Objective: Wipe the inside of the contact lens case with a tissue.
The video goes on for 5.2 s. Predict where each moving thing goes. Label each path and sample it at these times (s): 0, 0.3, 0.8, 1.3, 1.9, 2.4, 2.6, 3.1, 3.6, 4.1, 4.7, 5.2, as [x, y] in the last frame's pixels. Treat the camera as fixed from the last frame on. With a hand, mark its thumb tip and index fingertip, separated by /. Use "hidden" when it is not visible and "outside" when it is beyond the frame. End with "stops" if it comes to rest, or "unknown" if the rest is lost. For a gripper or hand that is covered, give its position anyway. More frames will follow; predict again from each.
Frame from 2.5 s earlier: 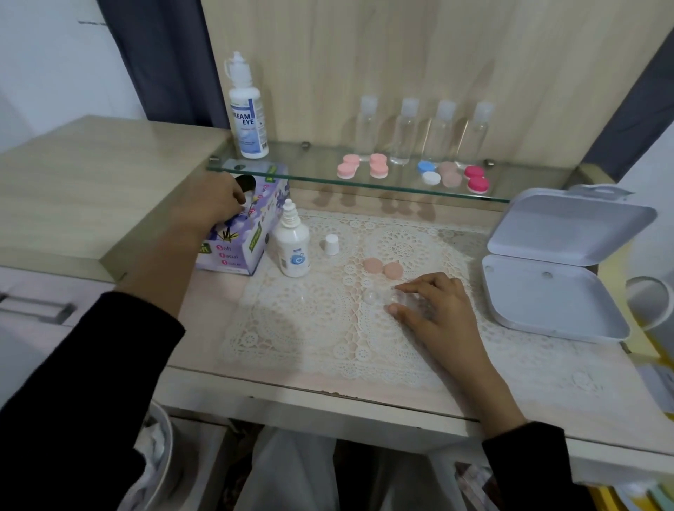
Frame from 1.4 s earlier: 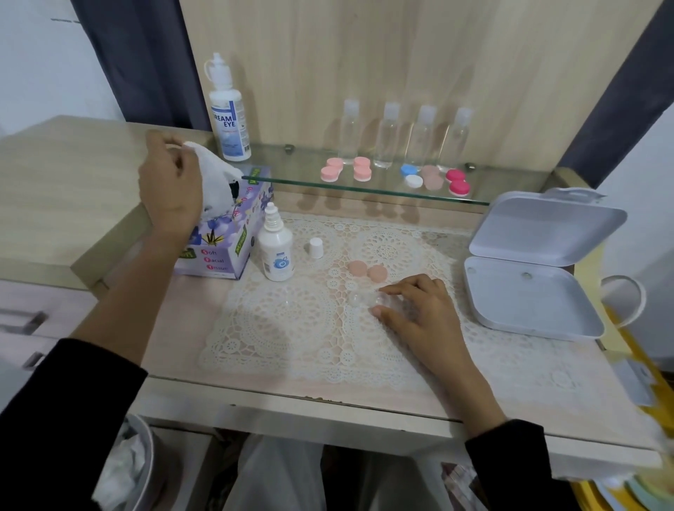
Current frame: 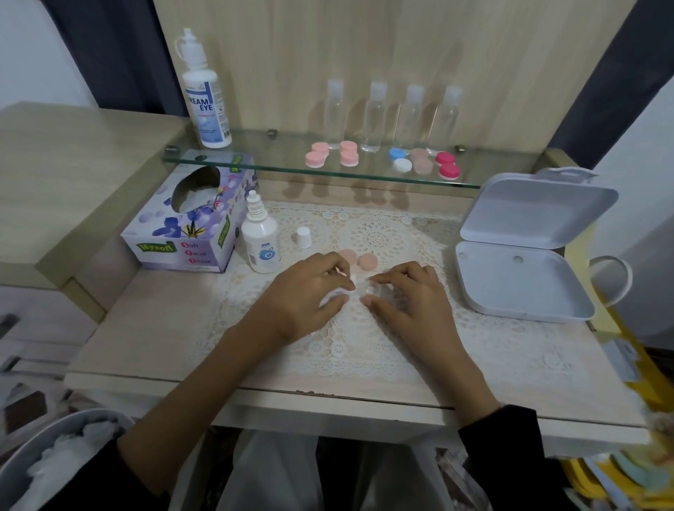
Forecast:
white tissue: [337, 294] [342, 289] [332, 288] [341, 289] [333, 294] [342, 289] [335, 288] [332, 286] [332, 288] [332, 299] [321, 293] [364, 296]
left hand: [349, 295]/[353, 289] [344, 295]/[350, 288] [349, 298]/[352, 287] [341, 293]/[350, 288] [351, 302]/[353, 287] [341, 295]/[349, 288] [348, 299]/[350, 293] [353, 292]/[358, 274] [353, 287]/[345, 272] [351, 288]/[331, 289] [325, 270]/[333, 260] [355, 279]/[358, 268]
right hand: [366, 291]/[368, 277] [365, 292]/[368, 277] [366, 294]/[367, 277] [365, 292]/[368, 277] [365, 294]/[367, 278] [364, 294]/[369, 279] [363, 294]/[368, 279] [363, 294]/[368, 279] [364, 293]/[368, 279] [363, 293]/[367, 279] [369, 280]/[371, 261] [380, 278]/[378, 274]

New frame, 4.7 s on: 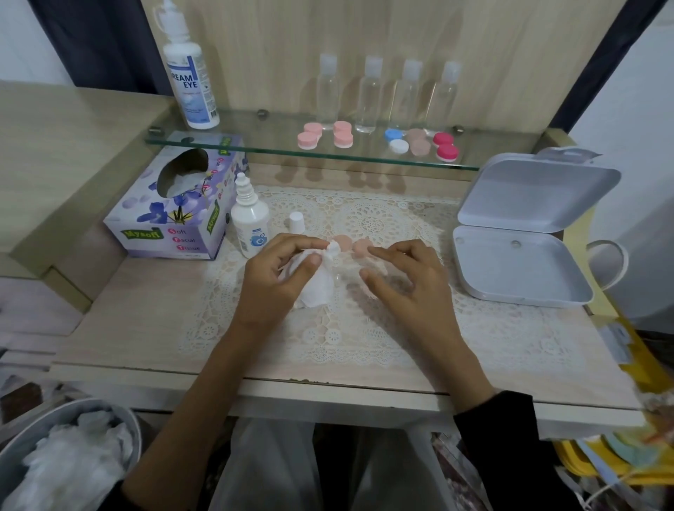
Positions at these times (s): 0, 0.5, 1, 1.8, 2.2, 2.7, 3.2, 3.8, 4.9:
white tissue: [315, 279] [359, 282] [400, 277] [375, 284] [365, 282] [370, 278] [373, 271] [358, 281] [393, 259]
left hand: [319, 256]/[327, 245] [350, 265]/[353, 254] [351, 284]/[346, 263] stops
right hand: [364, 266]/[366, 246] [376, 264]/[373, 259] [401, 260]/[402, 246] [369, 266]/[366, 263] [357, 280]/[362, 277] [359, 281]/[364, 271] [369, 270]/[367, 262] [353, 287]/[362, 277] [378, 250]/[395, 244]

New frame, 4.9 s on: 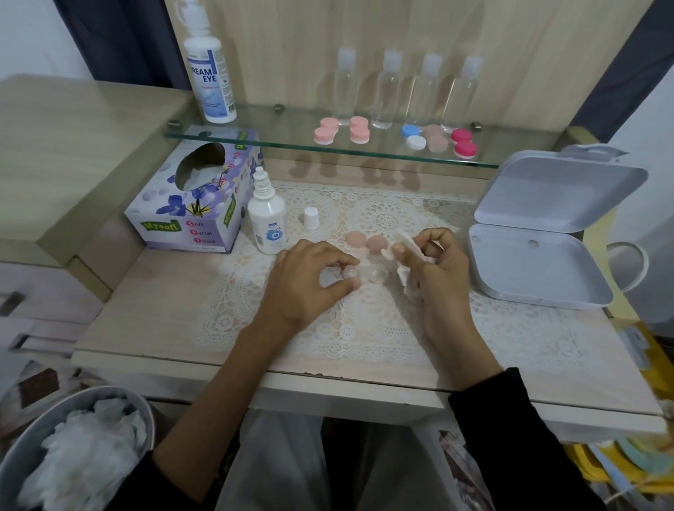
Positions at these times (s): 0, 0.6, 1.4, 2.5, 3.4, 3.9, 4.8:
white tissue: [409, 256] [374, 257] [389, 257] [400, 276] [405, 258] [371, 260] [386, 264]
right hand: [394, 246]/[411, 241] [381, 255]/[369, 249] [394, 257]/[382, 250] [382, 281]/[386, 269] [382, 261]/[385, 254] [379, 265]/[365, 243] [390, 270]/[377, 257]

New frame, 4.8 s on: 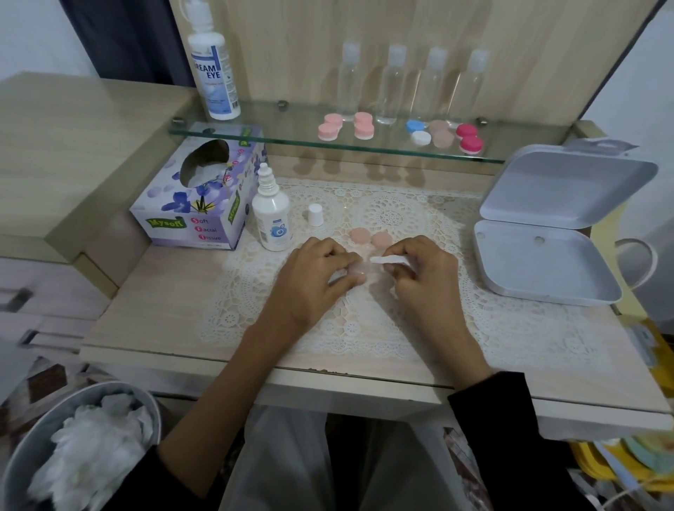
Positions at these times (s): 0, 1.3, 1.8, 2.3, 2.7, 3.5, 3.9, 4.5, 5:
white tissue: [391, 260] [384, 260] [407, 255] [389, 275] [394, 278] [346, 288] [230, 318] [23, 433] [28, 458]
clear contact lens case: [365, 269] [359, 260] [364, 256] [361, 265] [357, 264] [285, 272] hidden hidden hidden
left hand: [367, 274]/[360, 258] [355, 265]/[353, 247] [352, 264]/[349, 240] [358, 271]/[357, 255] [355, 272]/[358, 254] [301, 265]/[308, 255] [161, 280]/[173, 267] outside outside
right hand: [395, 266]/[381, 253] [382, 263]/[375, 250] [394, 252]/[392, 247] [380, 259]/[381, 263] [381, 261]/[381, 257] [332, 279]/[325, 272] [210, 314]/[200, 305] [2, 426]/outside [28, 448]/[23, 431]

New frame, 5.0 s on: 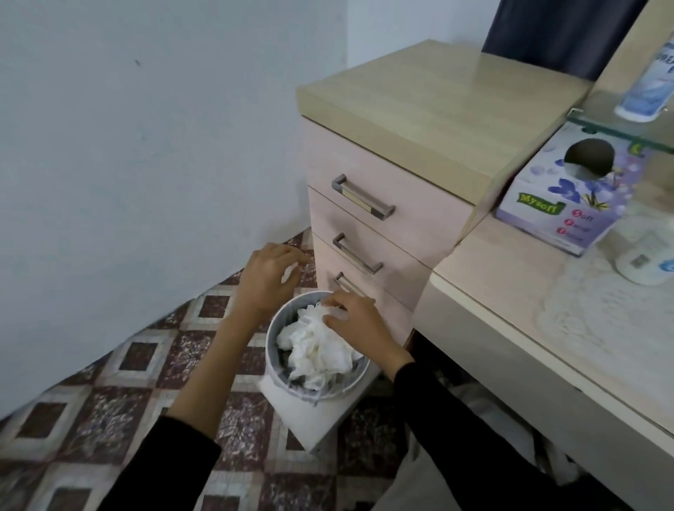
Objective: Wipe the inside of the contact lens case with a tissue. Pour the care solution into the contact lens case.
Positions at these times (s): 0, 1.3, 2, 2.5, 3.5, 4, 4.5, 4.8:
small white solution bottle: [651, 258] [651, 258] [651, 258] [651, 258] outside [670, 299] outside outside
left hand: [295, 267]/[304, 265] [526, 259]/[552, 256] outside outside outside [643, 316]/outside [646, 308]/outside [646, 305]/outside
right hand: [325, 315]/[322, 301] [589, 316]/[589, 297] outside outside outside outside outside outside

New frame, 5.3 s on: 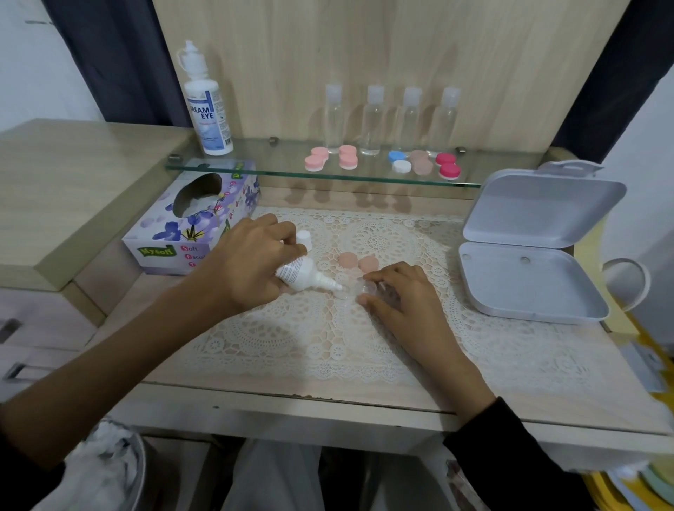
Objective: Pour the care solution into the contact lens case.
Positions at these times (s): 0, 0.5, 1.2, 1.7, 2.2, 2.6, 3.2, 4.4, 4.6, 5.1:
small white solution bottle: [297, 272] [294, 276] [312, 279] [317, 273] [320, 273] [319, 274] [291, 262] [250, 256] stops
left hand: [276, 292]/[294, 255] [280, 301]/[293, 255] [304, 302]/[312, 253] [297, 299]/[317, 255] [300, 289]/[321, 256] [299, 290]/[320, 257] [310, 289]/[292, 248] [319, 262]/[335, 249] [336, 260]/[358, 249] [345, 266]/[355, 251]

